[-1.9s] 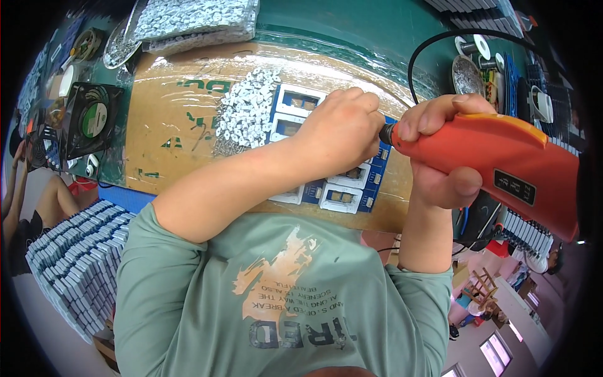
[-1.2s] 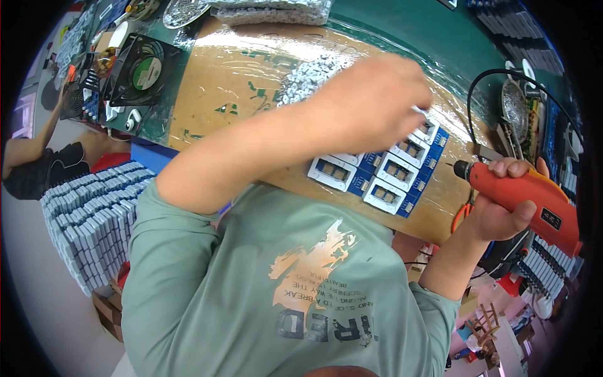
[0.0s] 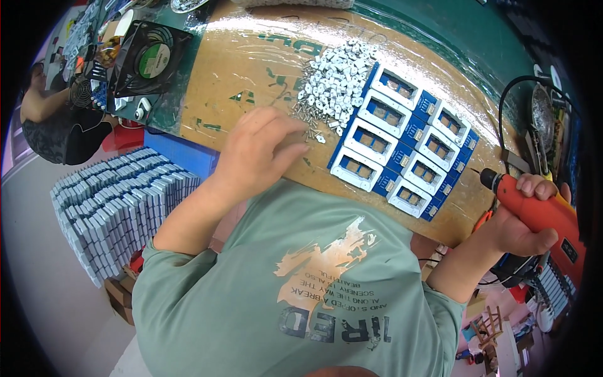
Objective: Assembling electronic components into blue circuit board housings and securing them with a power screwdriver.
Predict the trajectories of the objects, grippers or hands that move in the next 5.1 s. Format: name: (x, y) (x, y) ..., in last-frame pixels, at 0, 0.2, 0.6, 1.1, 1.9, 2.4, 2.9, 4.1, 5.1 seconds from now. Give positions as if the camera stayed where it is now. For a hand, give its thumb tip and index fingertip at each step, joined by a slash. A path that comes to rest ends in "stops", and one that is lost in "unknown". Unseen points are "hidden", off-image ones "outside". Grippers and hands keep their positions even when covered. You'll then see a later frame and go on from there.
orange power screwdriver: (537, 212) (537, 213) (536, 212) (535, 211) (538, 217) (549, 212) (553, 176) (552, 183) (538, 221)
left hand: (301, 146)/(301, 132) (297, 141)/(303, 129) (298, 137)/(301, 131) (311, 147)/(315, 140) (315, 143)/(320, 134) (419, 132)/(429, 125) (432, 129)/(436, 121) (435, 125)/(437, 114) (315, 138)/(321, 131)
right hand: (551, 255)/(562, 185) (550, 256)/(563, 185) (552, 257)/(563, 183) (552, 250)/(561, 185) (545, 262)/(560, 180) (548, 301)/(572, 168) (558, 279)/(562, 105) (571, 229)/(568, 118) (547, 259)/(559, 187)

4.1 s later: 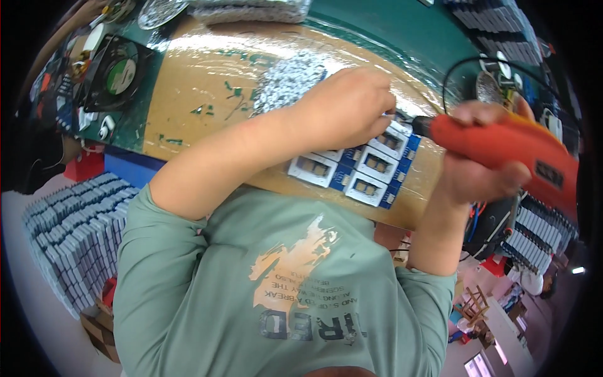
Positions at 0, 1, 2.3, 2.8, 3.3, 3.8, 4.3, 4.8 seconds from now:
orange power screwdriver: (499, 149) (495, 190) hidden (492, 189) (493, 187) (498, 189) stops
left hand: (382, 120)/(384, 111) (272, 144)/(277, 137) (276, 151)/(283, 141) (275, 161)/(280, 153) (274, 150)/(277, 141) (278, 147)/(280, 138) (273, 150)/(286, 137) (279, 152)/(283, 141)
right hand: (527, 179)/(511, 93) (513, 219)/(512, 157) unknown

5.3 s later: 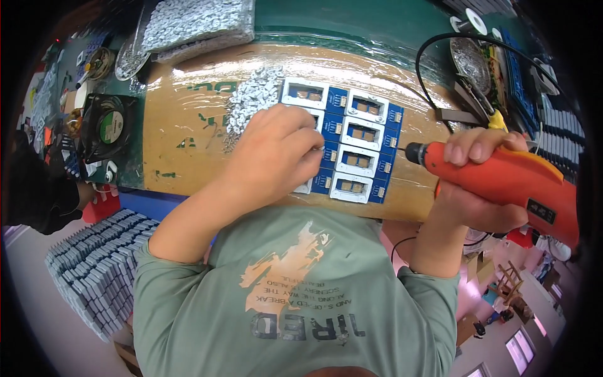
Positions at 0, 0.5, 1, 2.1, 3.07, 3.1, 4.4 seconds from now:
orange power screwdriver: (497, 179) (497, 150) (491, 132) (479, 112) (492, 152) (492, 150) (494, 142)
left hand: (311, 153)/(315, 143) (362, 131)/(365, 122) (366, 130)/(366, 120) (368, 133)/(365, 122) (255, 160)/(253, 154) (256, 162)/(254, 156) (262, 158)/(257, 153)
right hand: (517, 255)/(513, 132) (516, 232)/(478, 75) (516, 204)/(464, 68) (451, 147)/(436, 50) (496, 171)/(483, 101) (495, 170)/(484, 103) (501, 162)/(486, 101)

